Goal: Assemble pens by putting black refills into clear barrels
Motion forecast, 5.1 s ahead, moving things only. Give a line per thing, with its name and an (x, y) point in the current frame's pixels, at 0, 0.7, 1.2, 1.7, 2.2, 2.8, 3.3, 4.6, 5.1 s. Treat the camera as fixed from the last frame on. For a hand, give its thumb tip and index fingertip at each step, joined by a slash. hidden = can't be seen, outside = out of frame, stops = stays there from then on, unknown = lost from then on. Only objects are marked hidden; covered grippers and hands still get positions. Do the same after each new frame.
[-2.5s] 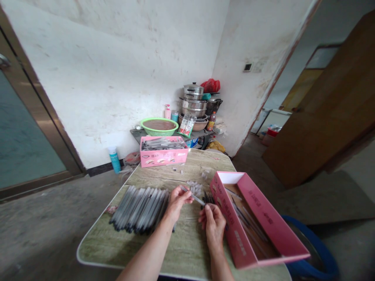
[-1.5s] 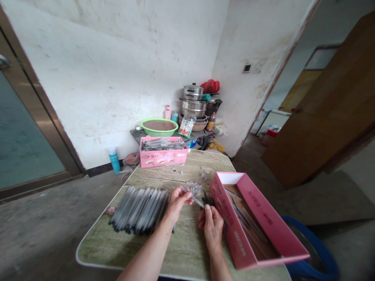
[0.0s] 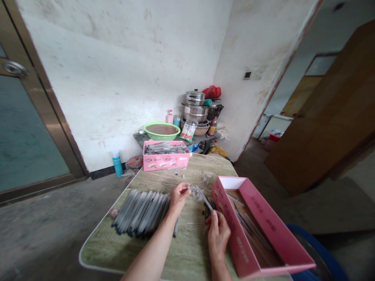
clear pen with black tip: (207, 202) (197, 201) (195, 203) (197, 204) (196, 202) hidden hidden hidden hidden
left hand: (191, 191)/(191, 186) (186, 187)/(184, 185) (187, 187)/(185, 186) (189, 188)/(188, 186) (190, 188)/(189, 185) (170, 198)/(174, 195) (190, 198)/(194, 191) (201, 204)/(201, 208) (199, 201)/(197, 205)
right hand: (214, 212)/(209, 215) (208, 213)/(204, 215) (201, 215)/(200, 214) (204, 215)/(202, 225) (202, 215)/(201, 225) (205, 216)/(203, 215) (212, 232)/(213, 233) (207, 229)/(205, 233) (256, 223)/(253, 221)

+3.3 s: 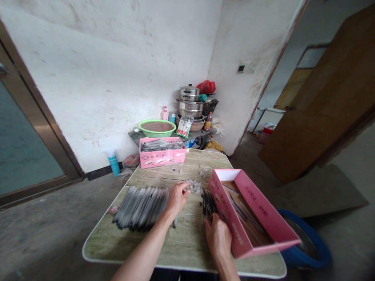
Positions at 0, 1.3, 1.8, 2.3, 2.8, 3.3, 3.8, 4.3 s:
clear pen barrel: hidden hidden hidden (248, 218) (215, 184) (208, 188) (201, 195) (193, 202)
black pen refill: hidden (200, 206) (197, 208) (196, 208) (193, 213) (191, 214) (194, 220) hidden
left hand: (188, 191)/(192, 184) (198, 196)/(199, 200) (196, 194)/(195, 198) (197, 194)/(196, 198) (199, 199)/(200, 204) (201, 202)/(201, 207) (200, 200)/(201, 205) (195, 194)/(196, 198)
right hand: (210, 220)/(210, 222) (205, 219)/(203, 222) (249, 210)/(247, 208) (244, 205)/(244, 207) (216, 182)/(215, 186) (210, 184)/(210, 188) (202, 190)/(202, 196) (192, 220)/(195, 225)

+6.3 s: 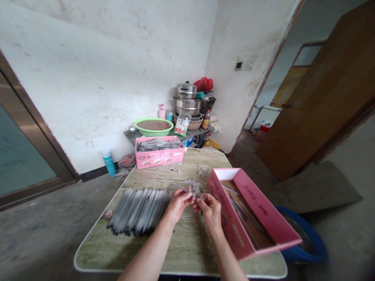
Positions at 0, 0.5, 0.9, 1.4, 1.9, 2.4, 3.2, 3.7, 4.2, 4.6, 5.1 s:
clear pen barrel: (189, 193) (189, 194) (189, 194) (189, 194) (189, 194) (189, 193) (202, 195) (203, 198) (202, 196) (192, 197) (192, 198)
small clear end cap: hidden hidden hidden hidden hidden hidden hidden hidden (189, 185) (178, 177) (180, 180)
left hand: (191, 194)/(190, 191) (192, 194)/(191, 192) (193, 195)/(191, 193) (193, 195)/(191, 193) (193, 195)/(191, 193) (193, 195)/(191, 193) (186, 188)/(183, 184) (195, 191)/(195, 189) (191, 190)/(191, 185) (181, 181)/(179, 178) (182, 181)/(181, 179)
right hand: (198, 198)/(198, 199) (199, 197)/(198, 200) (201, 196)/(199, 206) (200, 197)/(198, 203) (200, 197)/(198, 204) (201, 196)/(198, 204) (207, 205)/(205, 208) (207, 208)/(205, 209) (208, 209)/(206, 209) (202, 213)/(200, 211) (202, 212)/(199, 212)

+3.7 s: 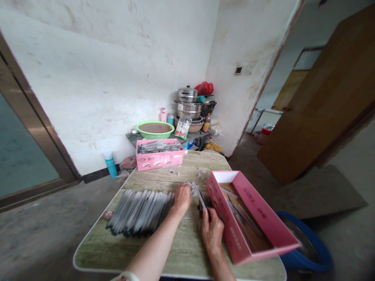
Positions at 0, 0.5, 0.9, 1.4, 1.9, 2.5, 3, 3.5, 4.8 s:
clear pen barrel: (202, 200) (200, 199) (190, 199) (190, 200) (191, 200) (191, 200) (192, 201) hidden hidden
small clear end cap: hidden (188, 187) (177, 179) (179, 182) (182, 185) (183, 186) (184, 185) hidden hidden
left hand: (193, 193)/(193, 191) (189, 192)/(190, 187) (179, 182)/(178, 180) (180, 183)/(180, 181) (183, 184)/(182, 183) (185, 185)/(184, 184) (185, 185)/(184, 184) (170, 182)/(170, 179) (192, 203)/(198, 203)
right hand: (205, 210)/(203, 211) (206, 211)/(204, 211) (200, 215)/(198, 213) (199, 215)/(197, 214) (198, 214)/(197, 214) (199, 215)/(198, 223) (198, 214)/(197, 224) (199, 215)/(198, 224) (222, 218)/(217, 219)

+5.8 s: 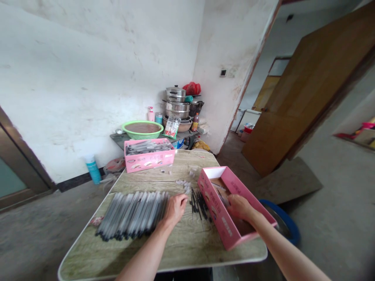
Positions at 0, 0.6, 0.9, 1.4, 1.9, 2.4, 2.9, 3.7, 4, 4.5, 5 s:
clear pen barrel: hidden (198, 234) (199, 234) (200, 233) (200, 194) (200, 193) (196, 196) (182, 209) (178, 210) (178, 199) (176, 193)
black pen refill: hidden hidden hidden (187, 192) (176, 220) (175, 219) (179, 213) hidden hidden hidden hidden
left hand: (185, 200)/(190, 200) (190, 200)/(192, 201) (192, 198)/(191, 196) (189, 194)/(188, 197) (182, 205)/(181, 209) (183, 208)/(182, 212) (185, 206)/(183, 208) (175, 191)/(180, 197) (183, 192)/(184, 198) (175, 187)/(178, 188) (170, 185)/(171, 187)

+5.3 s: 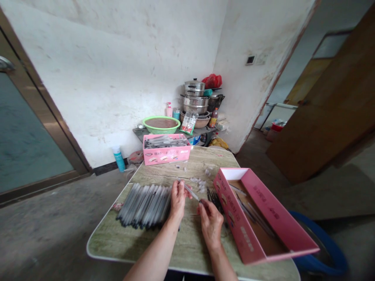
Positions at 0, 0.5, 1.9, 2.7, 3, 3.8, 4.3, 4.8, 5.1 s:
clear pen barrel: (191, 193) (192, 193) (194, 194) (194, 193) (194, 194) (194, 194) (193, 194) (203, 192) (204, 191)
left hand: (184, 182)/(185, 184) (187, 183)/(187, 185) (188, 184)/(188, 187) (188, 184)/(188, 188) (188, 184)/(188, 188) (188, 184)/(189, 188) (188, 185)/(189, 188) (187, 187)/(184, 180) (192, 185)/(195, 178)
right hand: (201, 205)/(200, 202) (201, 205)/(200, 201) (206, 203)/(202, 204) (206, 204)/(201, 207) (206, 204)/(201, 207) (204, 204)/(200, 206) (203, 204)/(199, 213) (207, 203)/(204, 209) (209, 203)/(205, 209)

